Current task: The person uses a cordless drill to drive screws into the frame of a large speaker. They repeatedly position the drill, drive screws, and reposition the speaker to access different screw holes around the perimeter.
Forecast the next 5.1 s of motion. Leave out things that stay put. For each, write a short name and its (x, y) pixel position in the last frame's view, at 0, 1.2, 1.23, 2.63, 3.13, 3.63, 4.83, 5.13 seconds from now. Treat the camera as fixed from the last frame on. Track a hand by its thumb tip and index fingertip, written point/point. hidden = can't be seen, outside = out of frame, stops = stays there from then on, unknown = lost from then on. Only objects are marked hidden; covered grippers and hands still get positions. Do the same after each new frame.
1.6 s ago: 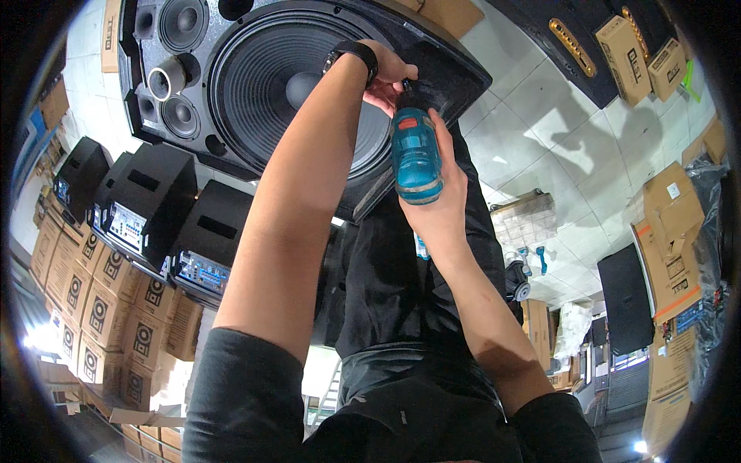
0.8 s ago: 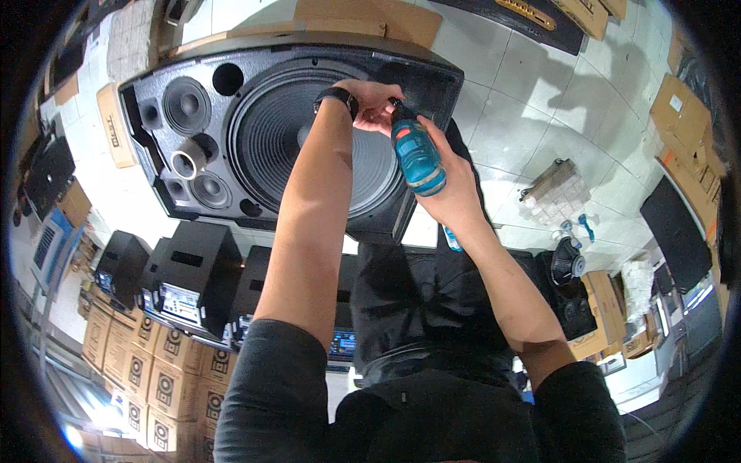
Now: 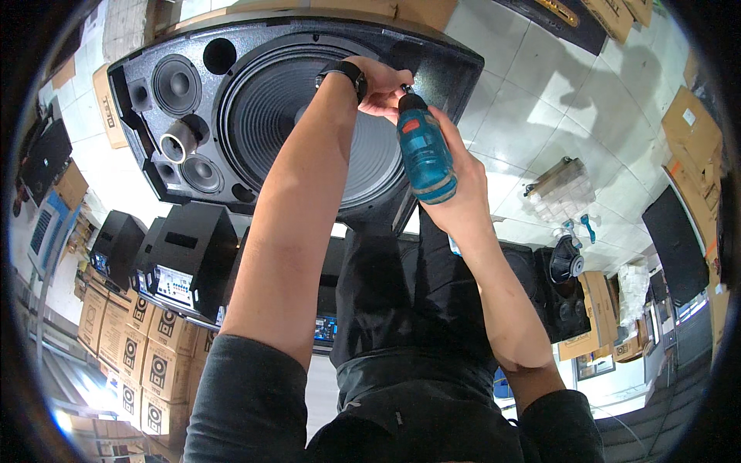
teal cordless drill: (425, 150) (424, 149) (425, 149) (426, 147) (427, 147) (426, 145) (423, 116) (423, 116)
left hand: (417, 83)/(402, 94) (415, 82)/(404, 96) (414, 81)/(404, 97) (420, 83)/(408, 98) (420, 79)/(409, 95) (415, 74)/(406, 102) (465, 153)/(462, 128) (464, 153)/(461, 131)
right hand: (418, 170)/(435, 107) (417, 166)/(436, 107) (416, 167)/(436, 108) (412, 166)/(435, 108) (415, 165)/(433, 105) (418, 164)/(431, 105) (445, 158)/(440, 115) (443, 161)/(445, 115)

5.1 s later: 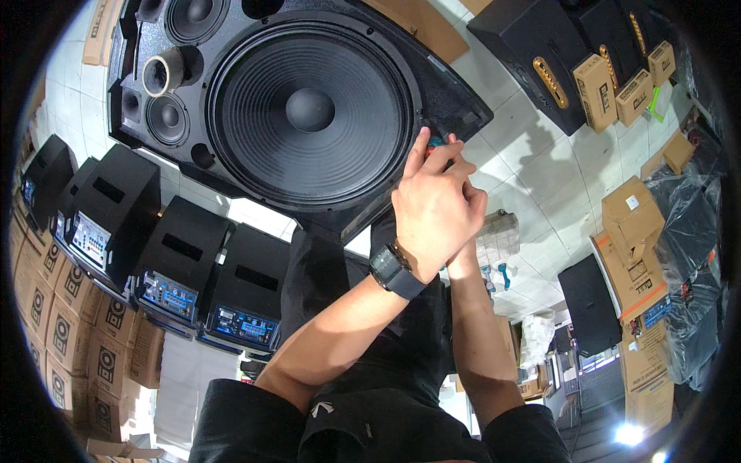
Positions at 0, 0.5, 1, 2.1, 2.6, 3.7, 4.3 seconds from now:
teal cordless drill: (435, 144) (462, 194) (448, 216) (452, 212) (453, 207) (447, 203) (451, 199)
left hand: (465, 188)/(469, 169) (470, 199)/(480, 178) (465, 219)/(456, 210) (466, 213)/(459, 207) (463, 213)/(462, 205) (460, 209)/(461, 202) (462, 205)/(464, 198)
right hand: (436, 188)/(446, 148) (434, 181)/(451, 141) (421, 196)/(448, 144) (425, 197)/(452, 141) (424, 197)/(446, 150) (430, 191)/(446, 150) (426, 190)/(443, 143)

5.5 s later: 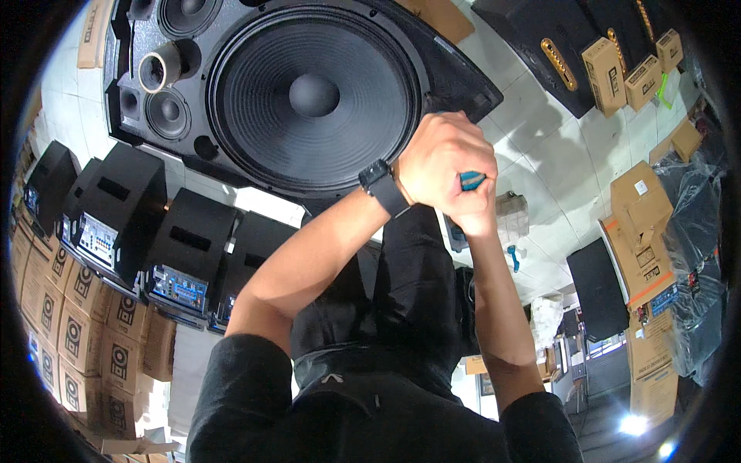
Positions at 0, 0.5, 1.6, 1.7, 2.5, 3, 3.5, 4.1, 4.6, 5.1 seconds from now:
teal cordless drill: (470, 179) (463, 171) (468, 144) (474, 156) (481, 282) (448, 341) (321, 454) outside outside outside
small dark screw: hidden hidden hidden hidden hidden (278, 280) (233, 403) (333, 462) (365, 460) outside
left hand: (481, 186)/(483, 177) (476, 184)/(481, 168) (179, 41)/(176, 38) (180, 39)/(174, 36) (161, 118)/(154, 119) (257, 272)/(263, 261) (237, 405)/(230, 393) (339, 462)/(329, 457) (371, 459)/(362, 456) outside
right hand: (439, 168)/(454, 125) (433, 167)/(447, 136) (448, 175)/(465, 140) (453, 191)/(484, 141) (461, 303)/(477, 287) (429, 349)/(455, 336) (348, 444)/(291, 446) outside outside/(310, 456) outside

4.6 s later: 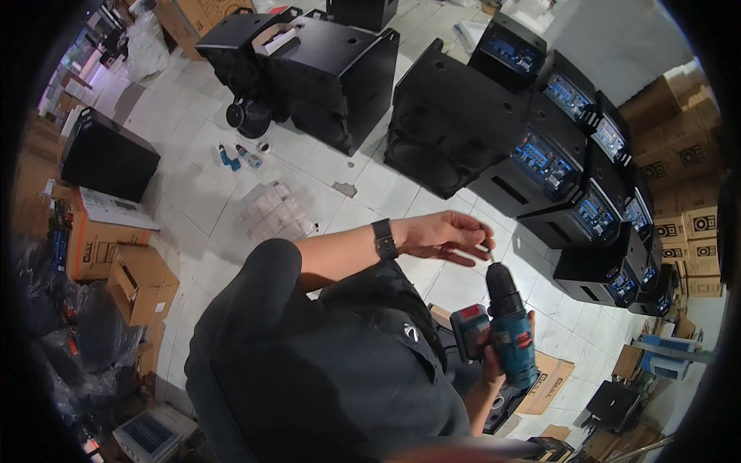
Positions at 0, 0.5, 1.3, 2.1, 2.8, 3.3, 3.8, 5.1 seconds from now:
teal cordless drill: (512, 333) (533, 323) hidden (396, 344) (400, 327) (413, 328) (414, 335) (411, 344)
small dark screw: (490, 249) (515, 232) hidden hidden (416, 344) (407, 334) (405, 339) hidden
left hand: (482, 233)/(491, 238) (511, 216)/(519, 227) (593, 395)/(605, 406) (436, 371)/(431, 372) (418, 350)/(417, 345) (407, 341)/(406, 336) stops
right hand: (485, 348)/(526, 312) (502, 341)/(541, 305) (479, 396)/(500, 412) (409, 336)/(390, 357) (405, 323)/(391, 336) (421, 326)/(403, 334) (424, 333)/(403, 339) (422, 342)/(401, 348)

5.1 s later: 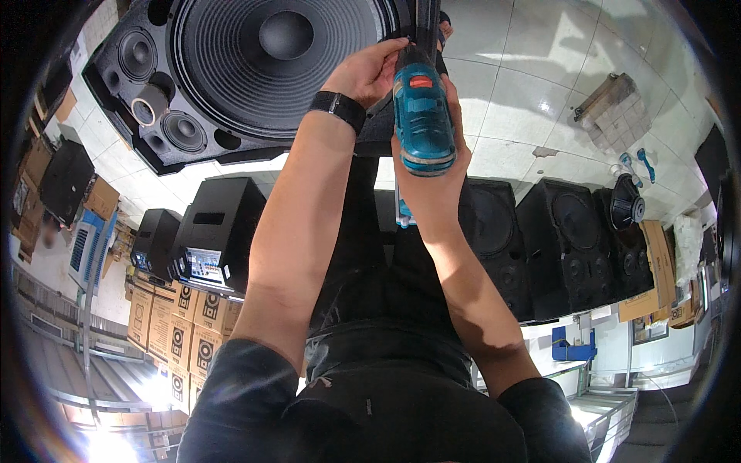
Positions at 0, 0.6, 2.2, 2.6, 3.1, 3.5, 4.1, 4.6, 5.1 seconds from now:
teal cordless drill: (423, 112) (441, 153) (415, 131) (414, 135) (406, 126) (416, 134) (425, 129) (431, 131) (432, 130)
left hand: (402, 39)/(414, 47) (485, 163)/(488, 143) (442, 143)/(443, 132) (440, 145)/(444, 135) (435, 137)/(439, 127) (443, 143)/(447, 135) (452, 140)/(454, 128) (452, 136)/(454, 127) (457, 132)/(454, 124)
right hand: (394, 133)/(441, 78) (397, 146)/(440, 94) (387, 121)/(404, 84) (387, 121)/(420, 76) (393, 116)/(435, 61) (396, 122)/(429, 70) (397, 123)/(412, 77) (407, 117)/(444, 62) (400, 121)/(438, 65)

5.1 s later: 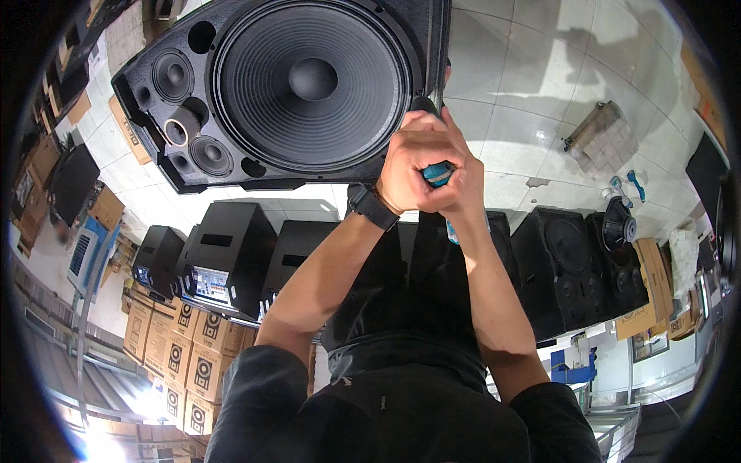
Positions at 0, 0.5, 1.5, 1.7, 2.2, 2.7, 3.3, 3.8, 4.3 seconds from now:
teal cordless drill: (437, 172) (441, 171) (458, 169) (455, 139) (481, 136) (489, 171) (398, 285) (411, 298) (381, 275)
small dark screw: hidden hidden hidden hidden hidden hidden (370, 193) (386, 211) (376, 189)
left hand: (455, 175)/(453, 169) (459, 174)/(455, 166) (473, 180)/(476, 164) (378, 121)/(370, 97) (195, 116)/(193, 113) (184, 119)/(180, 121) (358, 190)/(368, 185) (379, 204)/(387, 204) (370, 181)/(376, 190)
right hand: (412, 164)/(441, 118) (416, 160)/(443, 109) (429, 153)/(450, 108) (439, 154)/(458, 110) (461, 155)/(481, 115) (464, 194)/(490, 148) (391, 302)/(413, 258) (405, 323)/(422, 275) (370, 294)/(399, 251)

